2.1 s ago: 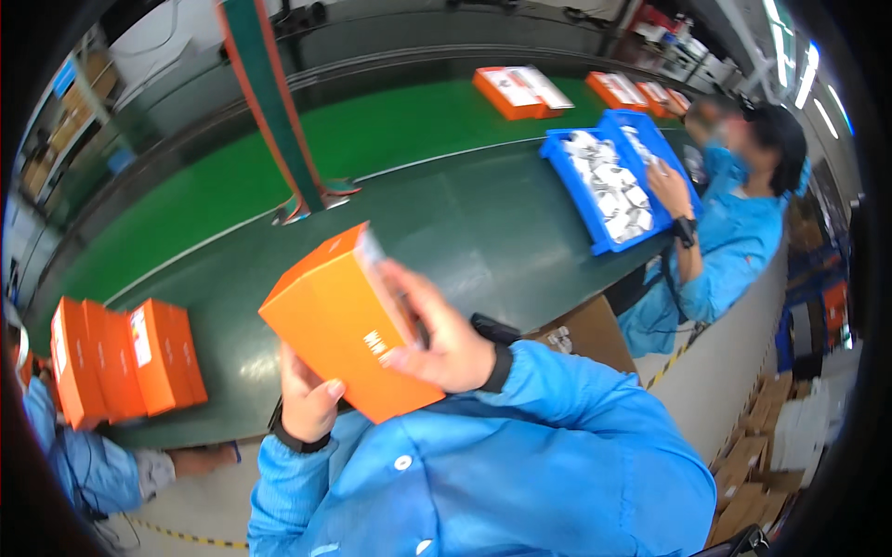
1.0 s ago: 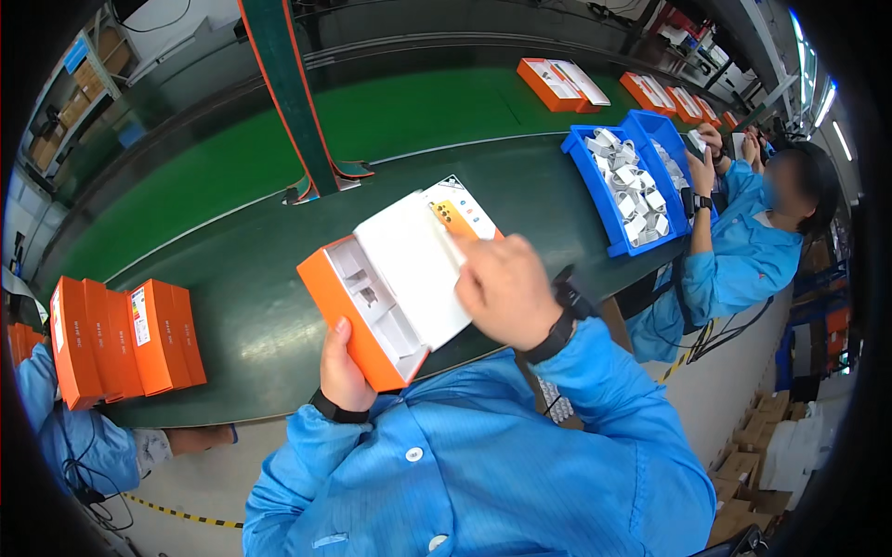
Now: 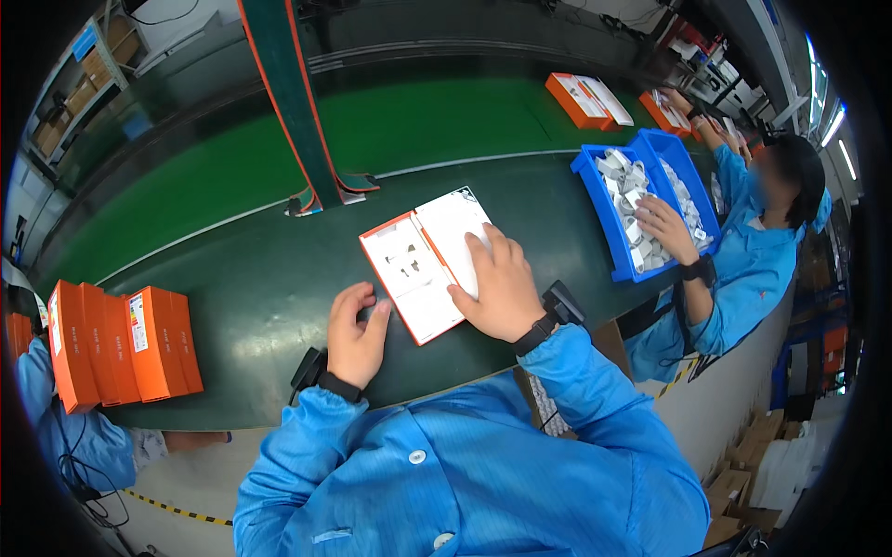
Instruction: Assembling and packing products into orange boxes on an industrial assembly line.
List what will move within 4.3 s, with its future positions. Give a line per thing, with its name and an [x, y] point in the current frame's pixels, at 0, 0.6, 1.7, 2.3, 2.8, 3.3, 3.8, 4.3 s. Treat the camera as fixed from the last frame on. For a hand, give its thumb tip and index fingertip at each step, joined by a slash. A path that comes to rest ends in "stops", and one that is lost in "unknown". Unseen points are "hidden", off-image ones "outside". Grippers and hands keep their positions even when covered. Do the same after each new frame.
orange printed box lid: [461, 244] [445, 80] [466, 108] stops
orange box base with white tray: [411, 278] [399, 87] [425, 103] stops
white cardboard insert: [459, 234] [442, 64] [470, 93] stops
orange printed box lid: [158, 343] [158, 343] [158, 343] [163, 328] [207, 340] [369, 367] [355, 374] [415, 309]
left hand: [382, 309]/[371, 290] [343, 403]/[322, 378] [99, 354]/[76, 338] [197, 356]/[164, 331] [221, 363]/[180, 330] [350, 419]/[322, 347] [358, 412]/[342, 341] [307, 393]/[298, 327]
right hand: [457, 287]/[473, 233] [433, 105]/[456, 77] [463, 268]/[459, 251] [455, 269]/[455, 251] [434, 299]/[432, 272] [378, 407]/[366, 308] [361, 392]/[370, 307] [417, 331]/[436, 245]

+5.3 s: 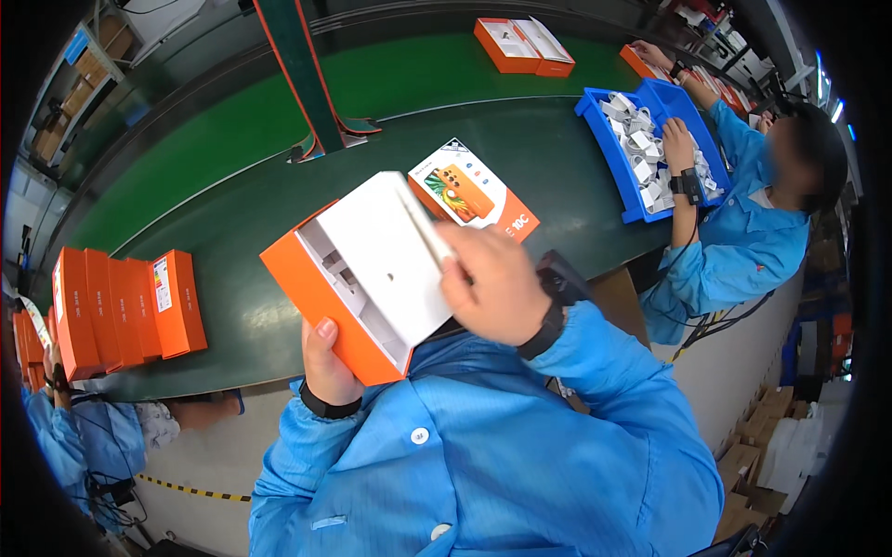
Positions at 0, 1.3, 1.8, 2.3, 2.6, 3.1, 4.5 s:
orange printed box lid: [474, 198] [453, 208] [444, 204] [453, 163] [466, 73] [424, 28] [437, 19]
orange box base with white tray: [332, 304] [422, 233] [402, 226] [364, 110] outside [374, 2] [399, 1]
white cardboard insert: [390, 258] [498, 181] [447, 161] [416, 64] outside outside outside
left hand: [317, 319]/[337, 274] [374, 264]/[368, 240] [380, 280]/[367, 251] [327, 344]/[314, 322] [330, 346]/[318, 326] stops
right hand: [451, 264]/[437, 227] [451, 251]/[473, 192] [451, 271]/[472, 200] [467, 243]/[492, 175] [474, 142]/[506, 92] [425, 71]/[452, 41] [443, 55]/[465, 40]

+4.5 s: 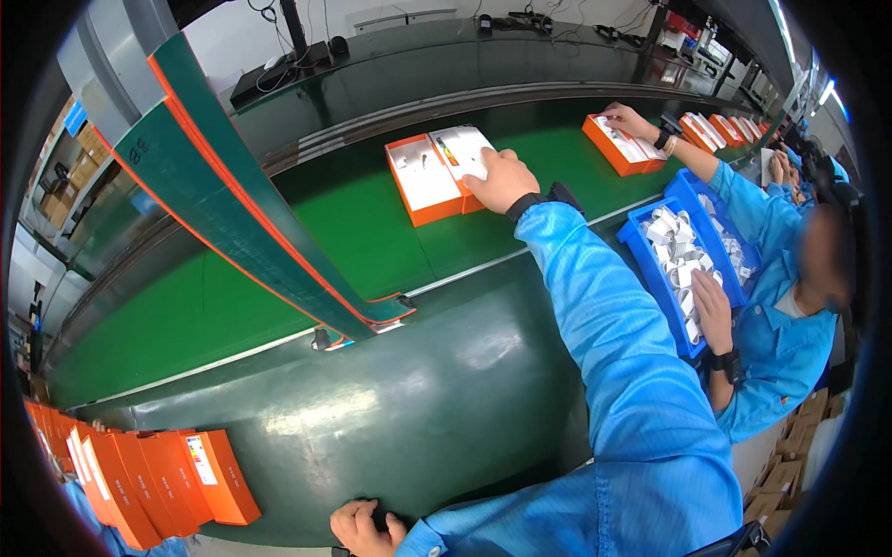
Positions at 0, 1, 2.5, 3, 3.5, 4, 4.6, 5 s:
orange printed box lid: [466, 167] [485, 175] [677, 367] stops
orange box base with white tray: [424, 178] [444, 185] [646, 393] stops
white cardboard insert: [471, 152] [484, 161] [511, 474] stops
orange printed box lid: [118, 489] [118, 489] [138, 510] [411, 531] [432, 539] [434, 543] outside [507, 419]
orange box base with white tray: hidden hidden hidden hidden hidden hidden [355, 497] [323, 503]
left hand: [390, 514]/[373, 502] [391, 518]/[374, 506] [162, 526]/[121, 508] [443, 555]/[375, 520] [432, 554]/[394, 496] [436, 556]/[383, 491] outside/[360, 488] [290, 523]/[314, 485]
right hand: [465, 181]/[485, 155] [485, 177]/[496, 151] [483, 363]/[477, 350] outside/[416, 481] [458, 556]/[433, 485] [451, 549]/[418, 493] [449, 536]/[425, 450] [510, 414]/[526, 346]

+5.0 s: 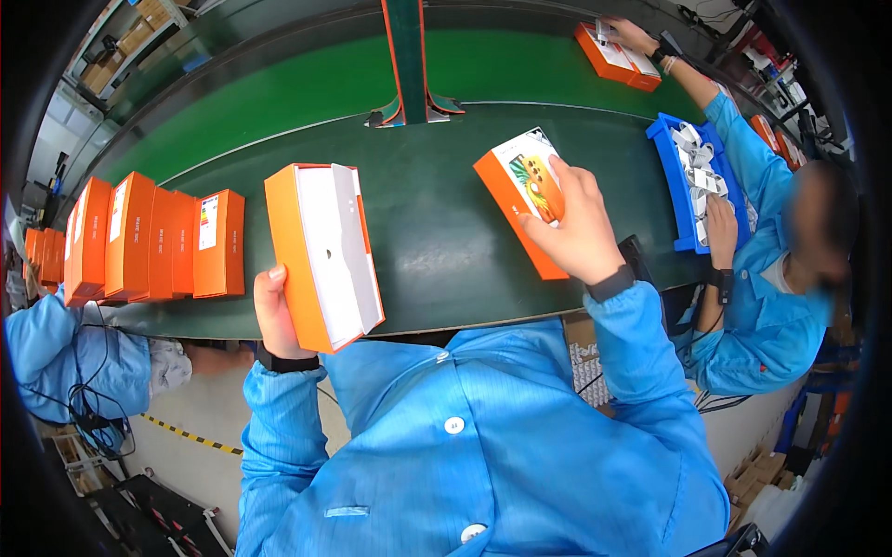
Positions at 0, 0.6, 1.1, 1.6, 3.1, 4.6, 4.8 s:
orange printed box lid: [528, 199] [556, 202] [556, 202] [556, 202] [525, 207] [514, 214] [519, 207]
orange box base with white tray: [318, 259] [385, 282] [409, 255] [436, 254] [450, 246] [447, 260] [449, 252]
white cardboard insert: [336, 253] [432, 260] [538, 200] [544, 195] [541, 197] [538, 193] [520, 203]
left hand: [275, 270]/[316, 241] [375, 286]/[416, 250] [382, 244]/[412, 225] [425, 244]/[421, 226] [437, 258]/[408, 217] [441, 321]/[425, 264] [452, 314]/[434, 255]
right hand: [528, 217]/[555, 158] [454, 292]/[456, 238] [566, 215]/[561, 187] [542, 240]/[560, 193] [527, 243]/[555, 195] [530, 243]/[561, 191] [505, 262]/[538, 202]

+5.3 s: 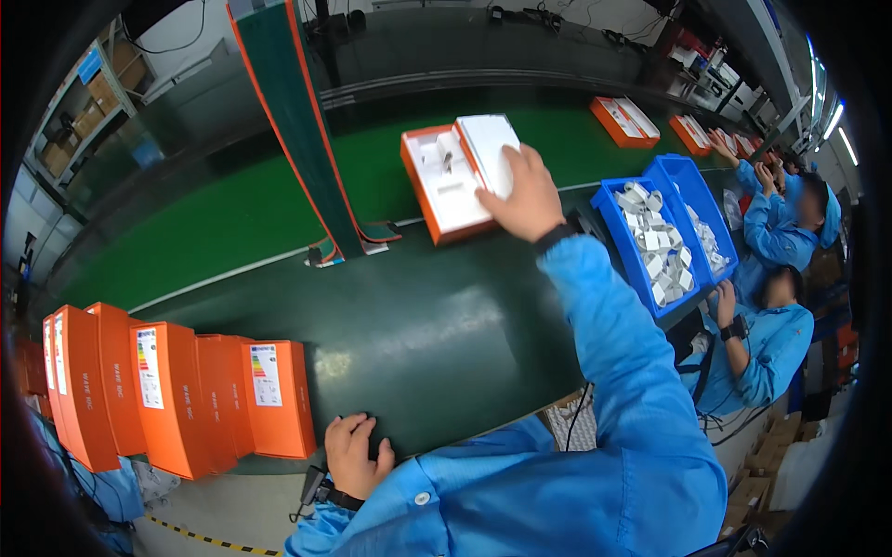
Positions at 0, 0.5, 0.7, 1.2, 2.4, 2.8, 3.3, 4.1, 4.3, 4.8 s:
orange printed box lid: [492, 163] [452, 128] [459, 127] [579, 132] stops
orange box base with white tray: [445, 182] [414, 137] [419, 134] [531, 131] stops
white cardboard insert: [491, 149] [447, 114] [453, 115] [578, 122] stops
orange printed box lid: [279, 397] [279, 397] [279, 397] [306, 388] [399, 411] [450, 358] [513, 319] [495, 300] [495, 298] [468, 147]
orange box base with white tray: hidden hidden hidden hidden hidden [338, 389] [365, 388] [442, 336] [439, 333] [416, 169]
white cardboard insert: hidden hidden hidden hidden hidden [366, 366] [386, 375] [486, 285] [487, 284] [464, 135]
left hand: [386, 445]/[373, 423] [387, 445]/[378, 430] [390, 442]/[381, 429] [348, 427]/[316, 391] [405, 447]/[386, 390] [355, 439]/[344, 378] [356, 423]/[376, 376] [420, 355]/[422, 332] [422, 352]/[409, 327] [372, 443]/[356, 417]
right hand: [483, 194]/[507, 150] [444, 139]/[465, 116] [462, 143]/[477, 117] [444, 375]/[440, 363] [406, 439]/[404, 354] [457, 392]/[476, 305] [467, 388]/[480, 329] [500, 352]/[520, 299] [499, 357]/[520, 298] [468, 180]/[493, 138]

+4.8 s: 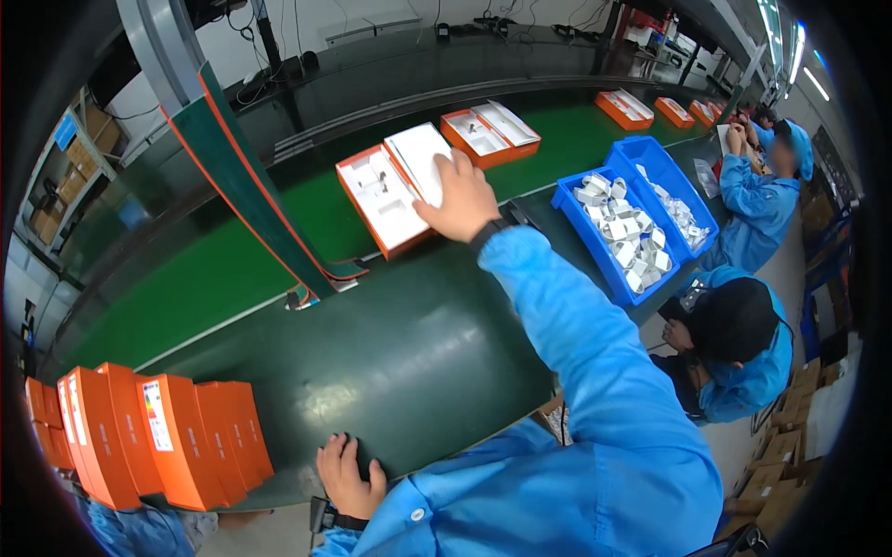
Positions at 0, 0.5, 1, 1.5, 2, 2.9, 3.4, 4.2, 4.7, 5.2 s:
orange printed box lid: [426, 170] [403, 163] [451, 143] stops
orange box base with white tray: [382, 199] [369, 180] [408, 153] stops
white cardboard insert: [422, 157] [400, 149] [446, 132] stops
orange printed box lid: [180, 440] [180, 440] [180, 440] [182, 439] [217, 443] [394, 427] [390, 430] [472, 346] [466, 337] [460, 330]
orange box base with white tray: hidden hidden hidden hidden hidden hidden [333, 404] [365, 438] [389, 409] [432, 381]
white cardboard insert: hidden hidden hidden hidden hidden hidden hidden [382, 423] [449, 348] [455, 322]
left hand: [374, 466]/[354, 443] [382, 467]/[363, 446] [370, 466]/[353, 441] [232, 492]/[180, 453] [247, 509]/[195, 482] [396, 468]/[366, 418] [393, 471]/[353, 408] [349, 456]/[362, 407] [358, 417]/[379, 385] [402, 397]/[400, 374]
right hand: [423, 206]/[441, 160] [388, 178]/[407, 140] [432, 345]/[424, 315] [433, 355]/[424, 328] [413, 395]/[408, 344] [405, 468]/[394, 383] [402, 440]/[390, 375] [439, 424]/[432, 371] [491, 346]/[472, 319] [471, 370]/[476, 313]

